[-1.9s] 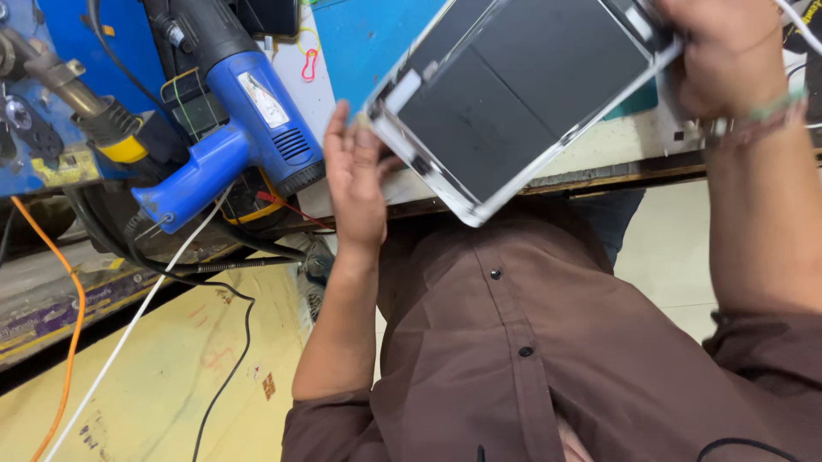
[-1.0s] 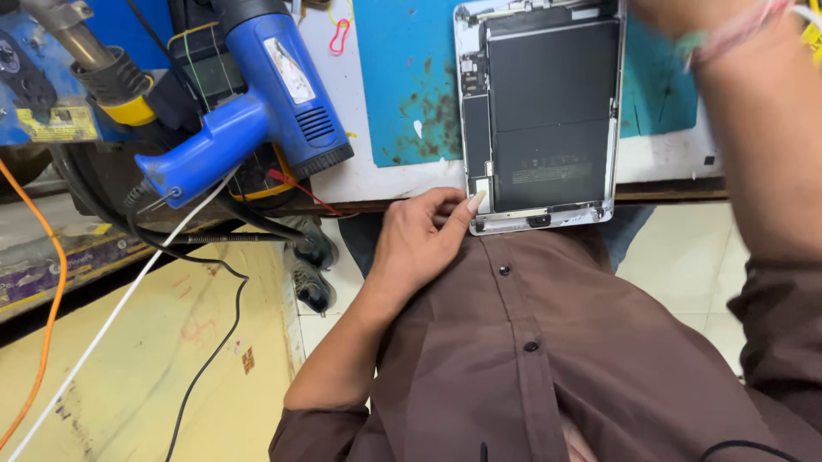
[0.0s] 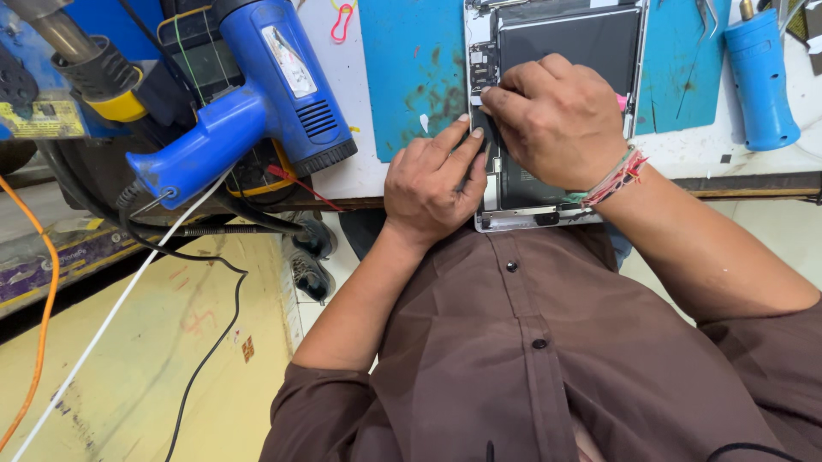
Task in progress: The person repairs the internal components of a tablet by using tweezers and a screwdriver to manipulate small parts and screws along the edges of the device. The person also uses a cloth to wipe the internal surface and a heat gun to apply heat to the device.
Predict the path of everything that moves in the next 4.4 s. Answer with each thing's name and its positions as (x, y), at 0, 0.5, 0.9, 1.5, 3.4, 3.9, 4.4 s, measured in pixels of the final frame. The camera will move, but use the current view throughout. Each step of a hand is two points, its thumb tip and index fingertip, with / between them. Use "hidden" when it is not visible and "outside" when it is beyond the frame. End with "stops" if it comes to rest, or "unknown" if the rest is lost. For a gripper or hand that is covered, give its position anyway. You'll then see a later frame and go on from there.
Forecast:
pink utility knife: (620, 103) (619, 88) (618, 71) (617, 43) hidden hidden hidden
right hand: (497, 112)/(491, 101) (498, 91)/(489, 79) (497, 72)/(487, 60) (508, 40)/(491, 26) unknown

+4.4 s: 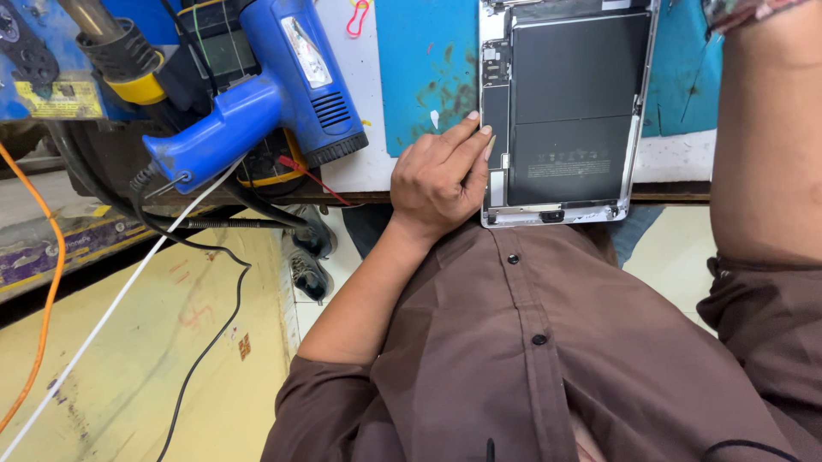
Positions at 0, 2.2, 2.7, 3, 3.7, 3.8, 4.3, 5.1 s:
opened silver tablet: (565, 109) (563, 107) (566, 102) (567, 100) (565, 90) (566, 85) (568, 71) (571, 67)
left hand: (481, 152)/(488, 129) (496, 236)/(477, 130) (494, 233)/(478, 132) (495, 228)/(478, 134) (494, 220)/(475, 123) (494, 216)/(474, 119) (493, 197)/(476, 104) (498, 202)/(477, 93)
right hand: (629, 6)/(635, 5) (521, 37)/(512, 33) (511, 90)/(504, 86) (514, 88)/(502, 83) (507, 130)/(498, 121) (510, 111)/(498, 102) (508, 127)/(502, 121) (510, 114)/(505, 107)

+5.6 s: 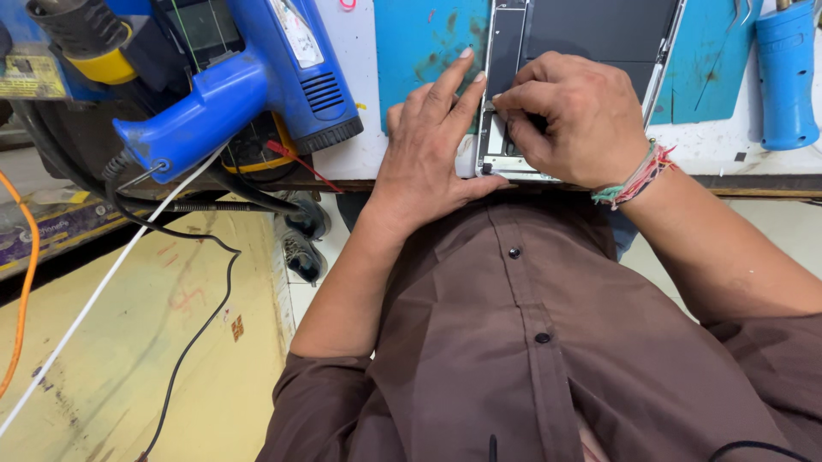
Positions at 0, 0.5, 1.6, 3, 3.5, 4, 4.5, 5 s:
pink utility knife: hidden hidden hidden hidden hidden hidden (635, 94) (613, 142)
right hand: (512, 115)/(505, 105) (517, 94)/(511, 90) (513, 140)/(502, 126) unknown

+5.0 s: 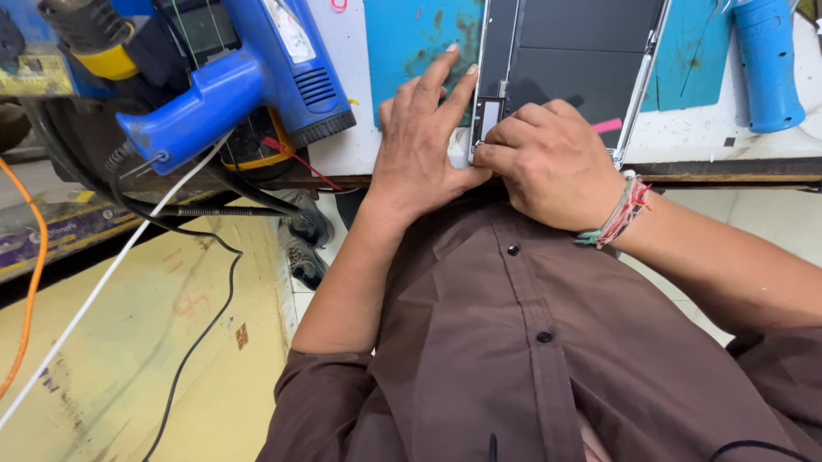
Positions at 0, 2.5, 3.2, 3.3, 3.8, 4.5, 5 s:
opened silver tablet: (569, 41) (580, 33) (585, 27) (584, 26) (586, 27) (585, 27) (579, 37)
pink utility knife: (601, 127) hidden outside stops
curved metal tweezers: hidden outside (561, 1) outside (557, 2) (591, 32) (708, 60)
left hand: (487, 170)/(474, 71) (492, 78)/(492, 47) (496, 77)/(494, 47) (496, 77)/(494, 47) (497, 77)/(495, 47) (502, 79)/(495, 35) (498, 92)/(489, 87)
right hand: (505, 167)/(482, 155) outside (538, 4)/outside (538, 2)/outside (535, 3)/outside (556, 36)/(559, 31) (703, 42)/(660, 62)

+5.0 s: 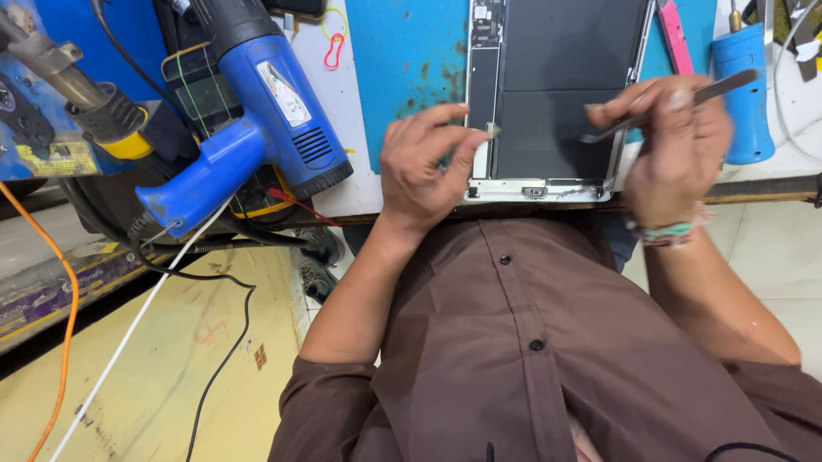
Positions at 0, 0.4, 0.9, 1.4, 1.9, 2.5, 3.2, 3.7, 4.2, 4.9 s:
opened silver tablet: (555, 77) (549, 78) (551, 78) (583, 20) (526, 51) (363, 104) (412, 88) (478, 77) (492, 82) (491, 72)
curved metal tweezers: (674, 103) (683, 109) (675, 77) (698, 43) (728, 46) (691, 39) (662, 33) stops
crumpled beige cloth: hidden hidden hidden hidden hidden hidden hidden hidden (708, 34) (407, 181)
left hand: (478, 138)/(470, 134) (439, 122)/(427, 82) (428, 124)/(426, 84) (410, 147)/(398, 109) (420, 134)/(376, 57) (334, 201)/(326, 144) (384, 165)/(393, 174) (482, 158)/(509, 150) (428, 210)/(416, 187) (392, 195)/(389, 165)
right hand: (666, 89)/(630, 105) (662, 115)/(642, 109) (621, 104)/(621, 103) (655, 32)/(657, 53) (648, 40)/(657, 78) (640, 58)/(660, 30) (573, 103)/(551, 81) unknown

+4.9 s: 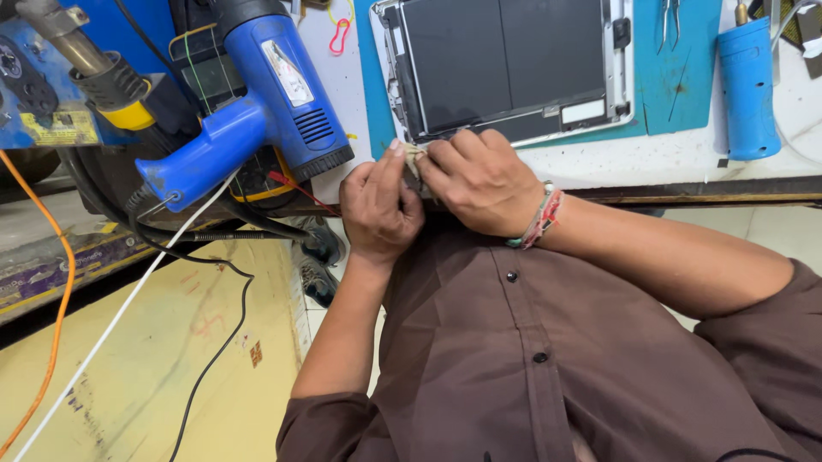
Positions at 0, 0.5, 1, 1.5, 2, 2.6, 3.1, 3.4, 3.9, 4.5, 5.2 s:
opened silver tablet: (503, 58) (508, 59) (516, 65) (519, 64) (516, 64) (522, 66) (524, 65) (524, 66) (526, 66) (528, 64) (537, 64)
crumpled beige cloth: (416, 164) (443, 165) (494, 156) (530, 142) (645, 85) (537, 154) (532, 131) (550, 159) (517, 145) (546, 130) (579, 177)
left hand: (400, 180)/(399, 148) (407, 182)/(419, 135) (407, 183)/(427, 140) (409, 180)/(432, 140) (432, 188)/(432, 141) (435, 187)/(438, 143) (436, 184)/(440, 142) (434, 185)/(439, 144) (436, 183)/(441, 143) (436, 179)/(442, 140) (518, 1)/outside
right hand: (438, 180)/(424, 155) (464, 178)/(446, 157) (509, 167)/(493, 149) (541, 147)/(532, 137) (680, 111)/(672, 98) (567, 153)/(560, 149) (548, 155)/(542, 141) (576, 153)/(578, 149) (544, 159)/(542, 144) (567, 145)/(567, 137) (611, 151)/(589, 165)

